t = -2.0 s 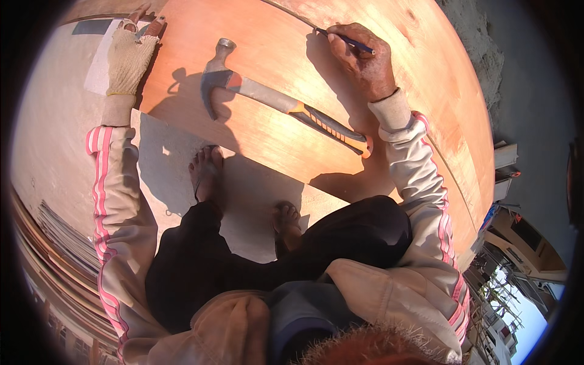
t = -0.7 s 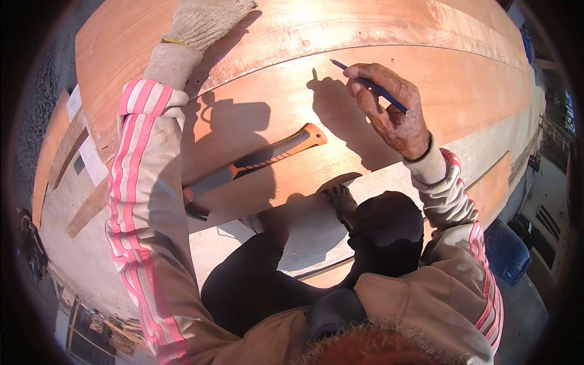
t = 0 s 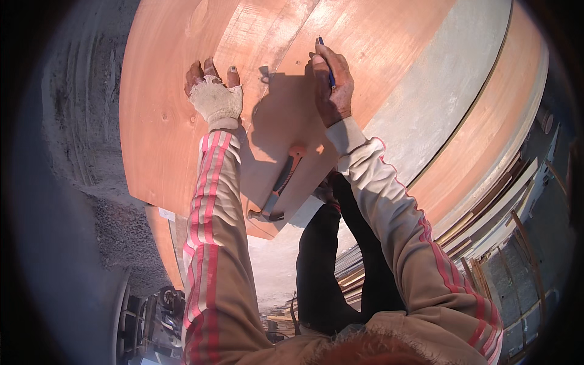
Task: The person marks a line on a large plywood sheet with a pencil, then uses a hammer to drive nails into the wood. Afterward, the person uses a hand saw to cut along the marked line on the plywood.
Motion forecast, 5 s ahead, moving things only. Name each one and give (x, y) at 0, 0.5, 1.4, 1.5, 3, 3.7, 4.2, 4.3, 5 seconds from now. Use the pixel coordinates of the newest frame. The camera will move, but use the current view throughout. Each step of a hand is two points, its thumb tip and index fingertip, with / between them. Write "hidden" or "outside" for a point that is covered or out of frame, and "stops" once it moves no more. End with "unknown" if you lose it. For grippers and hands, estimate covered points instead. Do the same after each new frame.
blue pencil: (327, 63) (319, 32) (301, 66) (296, 72) (259, 177) (383, 26) outside outside outside
left hand: (233, 69)/(209, 59) (230, 74)/(207, 63) (230, 77)/(199, 66) (230, 77)/(199, 66) (233, 67)/(207, 57) (231, 65)/(208, 53) outside outside outside
right hand: (318, 59)/(318, 47) (310, 27)/(315, 18) (297, 61)/(298, 50) (292, 69)/(293, 58) (256, 177)/(255, 167) (380, 24)/(378, 14) outside outside outside

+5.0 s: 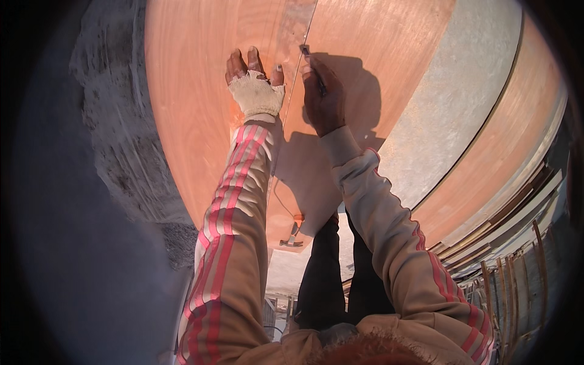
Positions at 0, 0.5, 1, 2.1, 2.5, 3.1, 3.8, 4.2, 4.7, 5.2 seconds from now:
blue pencil: (313, 68) (311, 81) (287, 166) outside outside (330, 48) outside outside outside hidden
left hand: (279, 68)/(254, 49) (280, 64)/(255, 47) (280, 64)/(256, 45) (275, 77)/(250, 55) (274, 80)/(249, 57) (277, 76)/(251, 54) (276, 75)/(250, 53) (280, 74)/(254, 51) (274, 76)/(257, 63) outside
right hand: (308, 66)/(308, 56) (306, 83)/(308, 70) (283, 167)/(283, 157) outside outside (321, 48)/(319, 41) outside outside outside unknown

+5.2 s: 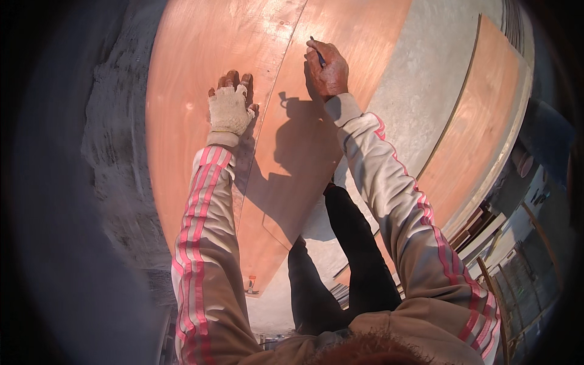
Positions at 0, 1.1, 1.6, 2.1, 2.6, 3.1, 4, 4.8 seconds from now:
blue pencil: (318, 51) (298, 44) (276, 103) (257, 154) (297, 66) outside (302, 26) (302, 37)
left hand: (252, 108)/(246, 80) (252, 109)/(253, 78) (251, 108)/(251, 77) (250, 98)/(251, 72) (252, 103)/(253, 78) (246, 125)/(245, 93) (245, 123)/(246, 92) (246, 116)/(246, 90)
right hand: (311, 52)/(311, 45) (293, 42)/(291, 36) (270, 106)/(271, 96) (254, 159)/(254, 152) (285, 59)/(283, 62) outside (293, 22)/(295, 20) (298, 37)/(296, 33)

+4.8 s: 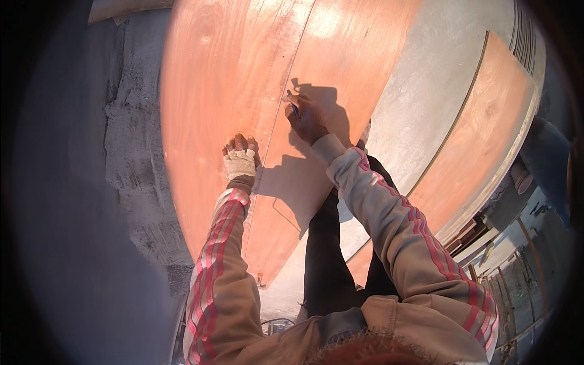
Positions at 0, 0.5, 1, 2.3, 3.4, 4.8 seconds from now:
blue pencil: (294, 104) outside outside outside outside (328, 36)
left hand: (252, 157)/(251, 136) (268, 101)/(253, 83) (287, 68)/(269, 40) (287, 78)/(268, 51) (284, 75)/(268, 46) (280, 72)/(267, 41)
right hand: (290, 106)/(288, 98) outside outside outside outside (323, 37)/(321, 30)

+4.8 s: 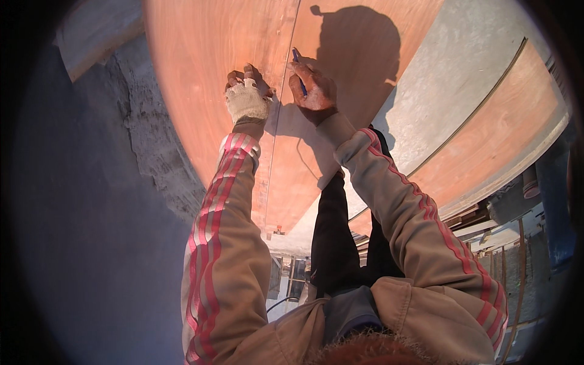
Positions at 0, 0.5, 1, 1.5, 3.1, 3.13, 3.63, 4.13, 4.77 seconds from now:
blue pencil: (299, 72) (290, 91) (306, 46) (328, 26) (467, 197) (454, 200) (447, 210) (329, 358) outside
left hand: (266, 92)/(248, 65) (267, 90)/(247, 64) (270, 90)/(247, 64) (268, 90)/(247, 65) (358, 247)/(354, 241) (367, 246)/(365, 241) (352, 262)/(346, 254) (347, 252)/(341, 247) (363, 246)/(364, 240)
right hand: (294, 75)/(291, 67) (285, 95)/(282, 84) (292, 46)/(291, 46) (321, 33)/(315, 25) (457, 199)/(453, 193) (458, 206)/(455, 199) (452, 216)/(449, 206) (337, 354)/(332, 350) outside

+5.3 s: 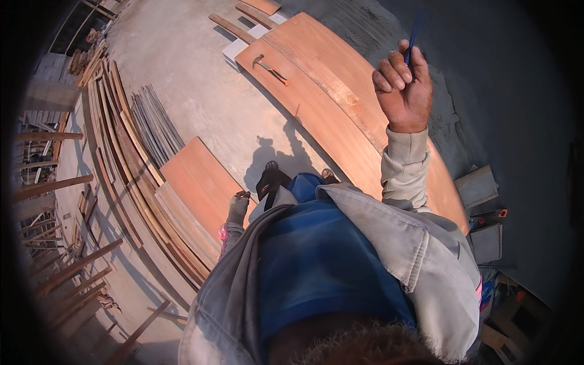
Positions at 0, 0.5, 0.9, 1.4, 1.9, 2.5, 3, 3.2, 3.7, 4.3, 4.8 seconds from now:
blue pencil: (412, 38) outside outside hidden hidden hidden hidden hidden hidden hidden hidden
claw hammer with orange and black handle: (271, 70) (271, 70) (271, 70) (271, 70) (271, 70) (271, 70) (271, 70) (271, 70) (264, 75) (255, 37) (260, 22)
left hand: (247, 195)/(245, 194) (191, 165)/(190, 167) (208, 127)/(210, 130) (196, 119)/(196, 123) (192, 80)/(194, 82) outside outside outside (226, 23)/(234, 31) (228, 21)/(232, 22) (253, 36)/(251, 35)
right hand: (417, 51)/(406, 44) outside outside unknown

